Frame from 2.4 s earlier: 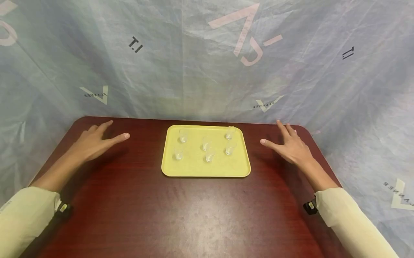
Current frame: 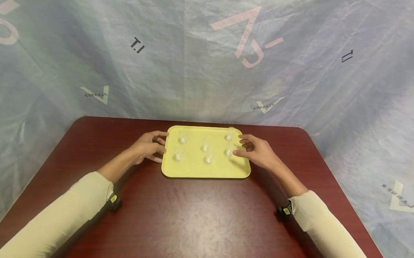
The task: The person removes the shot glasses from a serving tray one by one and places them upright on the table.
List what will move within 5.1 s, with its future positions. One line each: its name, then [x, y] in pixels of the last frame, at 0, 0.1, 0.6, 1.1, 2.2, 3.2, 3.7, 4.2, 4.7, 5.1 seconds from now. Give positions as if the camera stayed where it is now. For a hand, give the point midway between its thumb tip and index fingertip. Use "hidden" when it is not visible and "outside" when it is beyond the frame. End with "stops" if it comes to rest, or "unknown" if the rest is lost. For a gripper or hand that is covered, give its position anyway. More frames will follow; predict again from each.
clear shot glass: [229, 150] [229, 150] [230, 149] [232, 148] [265, 132] [267, 127] stops
right hand: [237, 144] [236, 145] [232, 147] [232, 148] [266, 130] [270, 127] [271, 134] [247, 135] [233, 132] [230, 134]

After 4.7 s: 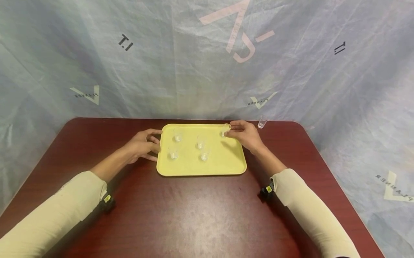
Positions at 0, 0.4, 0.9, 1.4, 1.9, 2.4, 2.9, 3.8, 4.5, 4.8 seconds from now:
clear shot glass: [224, 131] [225, 131] [227, 134] [241, 137] [260, 137] [270, 133] [274, 127] stops
right hand: [228, 129] [225, 130] [228, 132] [242, 135] [263, 134] [273, 131] [277, 125] [278, 124] [266, 134] [248, 137]

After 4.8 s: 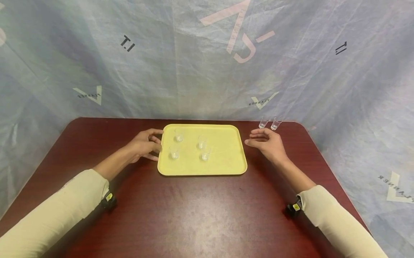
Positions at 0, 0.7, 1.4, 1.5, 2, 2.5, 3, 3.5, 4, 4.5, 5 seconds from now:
clear shot glass: [204, 155] [204, 155] [205, 155] [205, 156] [220, 154] [245, 149] [266, 142] [279, 136] [286, 130] [287, 126] [288, 126]
right hand: [249, 137] [213, 148] [201, 156] [201, 156] [217, 154] [244, 146] [267, 138] [280, 132] [285, 127] [286, 123] [289, 124]

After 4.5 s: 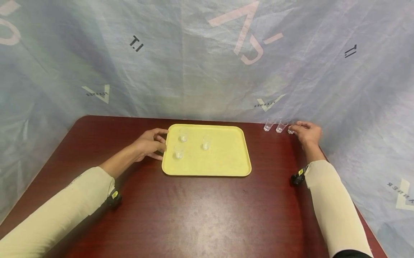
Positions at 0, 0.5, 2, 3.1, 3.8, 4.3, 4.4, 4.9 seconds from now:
clear shot glass: [206, 144] [206, 144] [206, 144] [206, 144] [207, 142] [209, 146] [210, 146] [225, 150]
right hand: [292, 126] [295, 126] [260, 136] [216, 143] [204, 142] [206, 144] [208, 145] [223, 147]

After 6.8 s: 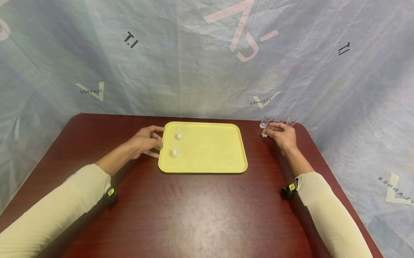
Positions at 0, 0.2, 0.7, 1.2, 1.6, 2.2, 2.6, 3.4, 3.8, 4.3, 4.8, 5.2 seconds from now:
clear shot glass: [175, 150] [175, 150] [175, 150] [175, 150] [175, 150] [175, 150] [175, 150] [177, 152] [191, 154] [223, 155] [256, 147] [273, 142]
right hand: [268, 128] [269, 129] [273, 139] [247, 144] [219, 148] [188, 149] [177, 148] [176, 154] [189, 156] [222, 153] [258, 144] [275, 140]

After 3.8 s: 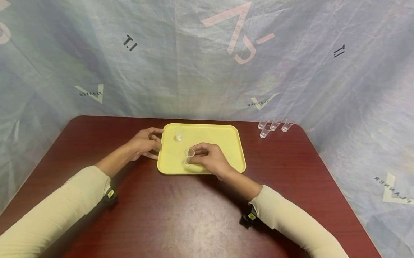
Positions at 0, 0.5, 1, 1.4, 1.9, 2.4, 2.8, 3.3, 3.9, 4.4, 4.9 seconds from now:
clear shot glass: [190, 156] [221, 156] [254, 148] [271, 143] [276, 135] stops
right hand: [188, 157] [221, 154] [256, 145] [273, 141] [278, 132] [279, 135] [277, 144] [248, 145] [210, 142] [184, 139] [177, 131]

